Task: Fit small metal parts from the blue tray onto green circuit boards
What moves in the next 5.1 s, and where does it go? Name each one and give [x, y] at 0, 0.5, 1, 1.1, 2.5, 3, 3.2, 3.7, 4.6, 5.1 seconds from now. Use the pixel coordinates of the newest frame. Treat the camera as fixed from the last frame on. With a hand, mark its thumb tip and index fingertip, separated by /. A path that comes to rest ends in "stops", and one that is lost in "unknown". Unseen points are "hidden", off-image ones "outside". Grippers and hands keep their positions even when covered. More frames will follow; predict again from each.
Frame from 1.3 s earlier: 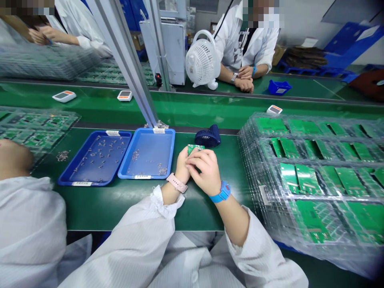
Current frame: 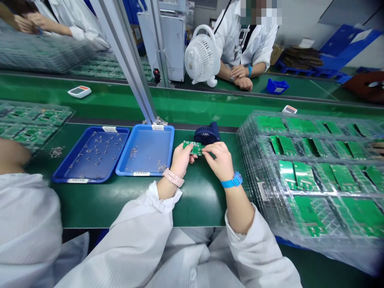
green circuit board: [193, 148] [192, 149] [192, 149] [192, 149] [191, 148] [191, 148] [190, 148] [192, 148] [371, 228] [337, 219]
left hand: [194, 143]/[193, 147] [193, 144]/[191, 148] [193, 145]/[191, 148] [193, 145]/[191, 147] [191, 144]/[191, 147] [191, 144]/[189, 147] [191, 144]/[188, 146] [193, 142]/[191, 146] [199, 142]/[203, 147] [202, 147]/[204, 148]
right hand: [204, 151]/[201, 153] [202, 154]/[199, 156] [201, 153]/[198, 154] [201, 154]/[198, 155] [202, 150]/[200, 149] [202, 152]/[200, 154] [201, 152]/[199, 155] [201, 151]/[200, 148] outside/[379, 234] [352, 238]/[347, 225]

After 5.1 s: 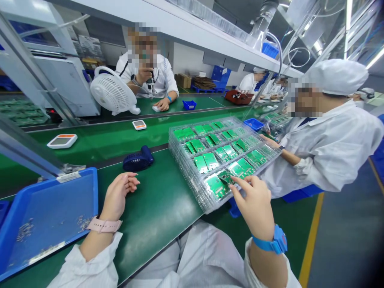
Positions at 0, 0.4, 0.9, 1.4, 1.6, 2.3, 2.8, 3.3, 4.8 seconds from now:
green circuit board: [216, 186] [216, 186] [206, 184] [124, 174] [128, 176] [123, 174] [118, 174] [119, 175] hidden
left hand: [129, 175]/[135, 175] [131, 175]/[136, 175] [127, 174]/[134, 175] [126, 173]/[127, 171] [127, 173]/[126, 172] [121, 172]/[120, 173] [117, 172]/[114, 177] [117, 172]/[115, 177] unknown
right hand: [232, 185]/[231, 179] [215, 181]/[216, 176] [215, 188]/[216, 186] [130, 184]/[126, 185] [141, 177]/[135, 170] [138, 174]/[135, 174] [133, 193]/[134, 192] [133, 189]/[135, 191] [114, 200]/[107, 204]

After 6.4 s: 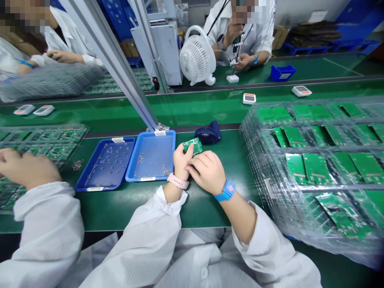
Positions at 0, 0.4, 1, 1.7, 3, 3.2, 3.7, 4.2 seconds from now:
green circuit board: [193, 147] [192, 147] [194, 146] [196, 145] [201, 148] stops
left hand: [193, 144]/[190, 152] [193, 144]/[191, 152] [194, 144]/[194, 149] [196, 145]/[196, 143] [203, 151]/[199, 146] [203, 152]/[200, 147] [204, 152]/[201, 148] [204, 153]/[202, 149]
right hand: [187, 166]/[189, 166] [187, 166]/[188, 164] [197, 158]/[195, 159] [209, 146]/[207, 151] stops

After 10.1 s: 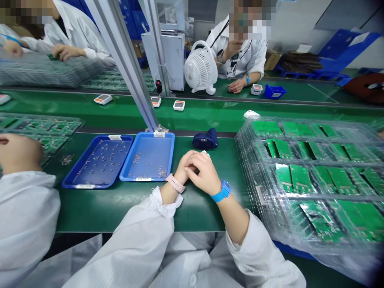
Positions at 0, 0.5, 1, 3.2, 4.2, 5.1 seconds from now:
green circuit board: hidden hidden [205, 155] [202, 154] [196, 160] [194, 161]
right hand: [187, 168]/[184, 168] [187, 168]/[182, 160] [185, 169]/[183, 170] [194, 166]/[193, 168] [207, 161]/[205, 163] [204, 164]/[201, 166]

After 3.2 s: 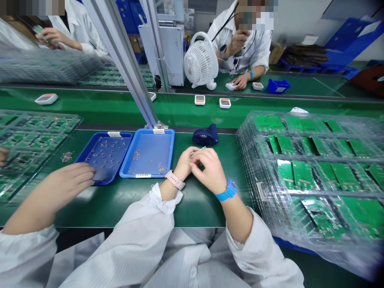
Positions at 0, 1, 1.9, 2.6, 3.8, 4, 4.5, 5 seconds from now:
green circuit board: [202, 150] [196, 157] [194, 158] [197, 152] [320, 208] [321, 219] stops
left hand: [199, 158]/[201, 153] [197, 155]/[197, 151] [193, 156]/[194, 150] [197, 152]/[196, 145] [206, 153]/[205, 146] [206, 154]/[205, 147] stops
right hand: [194, 163]/[193, 164] [207, 158]/[205, 159] [204, 161]/[201, 163] [206, 154]/[204, 151] [347, 209]/[330, 201] [339, 209]/[323, 201] [362, 208]/[342, 196] [303, 177]/[305, 168]

